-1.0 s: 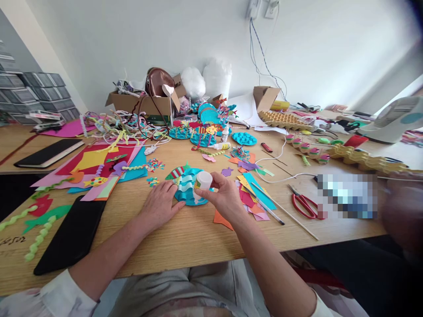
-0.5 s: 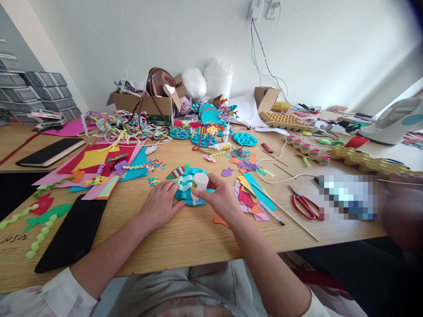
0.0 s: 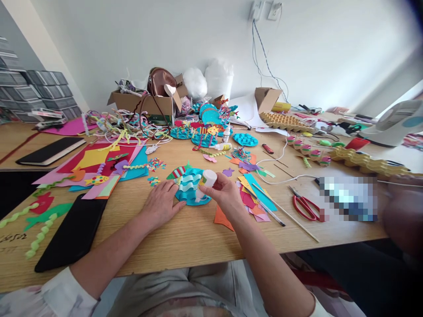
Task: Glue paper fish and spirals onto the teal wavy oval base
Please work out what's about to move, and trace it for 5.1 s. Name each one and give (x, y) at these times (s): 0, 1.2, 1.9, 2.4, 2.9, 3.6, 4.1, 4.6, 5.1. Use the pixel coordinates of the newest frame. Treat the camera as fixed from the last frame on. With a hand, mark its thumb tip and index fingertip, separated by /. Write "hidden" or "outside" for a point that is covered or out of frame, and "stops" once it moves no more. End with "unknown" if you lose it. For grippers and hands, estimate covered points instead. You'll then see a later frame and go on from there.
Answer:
white glue bottle with yellow label: (206, 184) (220, 191) (224, 197) (229, 200) (245, 174) (214, 160) (213, 164) (214, 161) (214, 158)
right hand: (199, 187)/(202, 180) (222, 183)/(227, 182) (222, 193)/(227, 190) (234, 196)/(237, 196) (249, 183)/(242, 177) (220, 169)/(218, 167) (217, 169)/(215, 165) (218, 165)/(218, 162) (216, 159)/(216, 159)

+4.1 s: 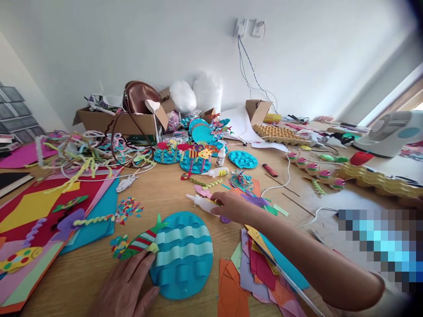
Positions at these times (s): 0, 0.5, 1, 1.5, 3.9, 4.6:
white glue bottle with yellow label: (206, 204) (207, 201) (208, 195) (206, 200) stops
pink polka-dot paper fish on a spiral: (204, 189) (204, 189) (204, 189) (204, 189) (202, 166) (203, 210)
right hand: (213, 211)/(210, 203) (214, 206)/(213, 198) (211, 195)/(210, 193) (211, 206)/(208, 198) (204, 179)/(208, 180) (193, 240)/(201, 236)

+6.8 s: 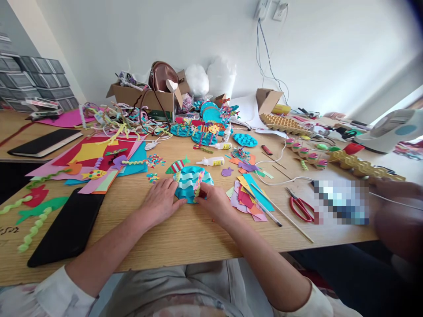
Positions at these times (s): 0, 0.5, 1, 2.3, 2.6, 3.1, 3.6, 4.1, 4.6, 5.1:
left hand: (184, 199)/(178, 187) (184, 200)/(179, 188) (184, 200)/(179, 187) (184, 201)/(178, 187) (184, 200)/(180, 185) (181, 199)/(178, 187) (176, 191)/(178, 187) (182, 195)/(178, 187) (188, 198)/(179, 186) (189, 197)/(178, 183)

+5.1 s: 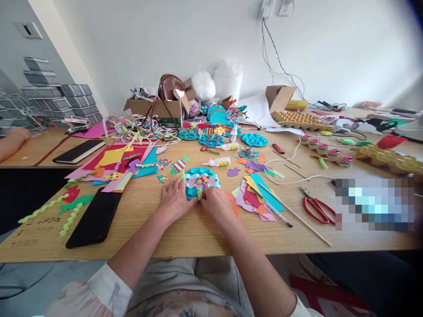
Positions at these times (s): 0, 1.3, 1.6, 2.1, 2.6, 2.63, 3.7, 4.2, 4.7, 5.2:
pink polka-dot paper fish on a spiral: (202, 183) (201, 180) (201, 180) (198, 182) (201, 193) (201, 193) (206, 182) (209, 182) (211, 184) (211, 185)

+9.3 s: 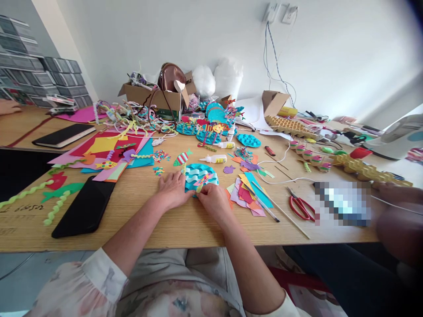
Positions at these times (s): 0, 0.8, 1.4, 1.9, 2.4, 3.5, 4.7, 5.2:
pink polka-dot paper fish on a spiral: (203, 180) (200, 180) (197, 182) (194, 173) (182, 172) (188, 170) (192, 171) (187, 169)
left hand: (193, 190)/(186, 179) (192, 189)/(185, 178) (192, 190)/(186, 178) (192, 192)/(185, 179) (189, 190)/(183, 183) (182, 183)/(184, 178) (179, 182)/(185, 179) (178, 182)/(185, 180)
right hand: (200, 193)/(199, 199) (200, 193)/(198, 198) (199, 195)/(200, 194) (199, 191)/(199, 192) (198, 192)/(198, 188) (202, 190)/(199, 191) (204, 189)/(203, 188) (192, 180)/(184, 179)

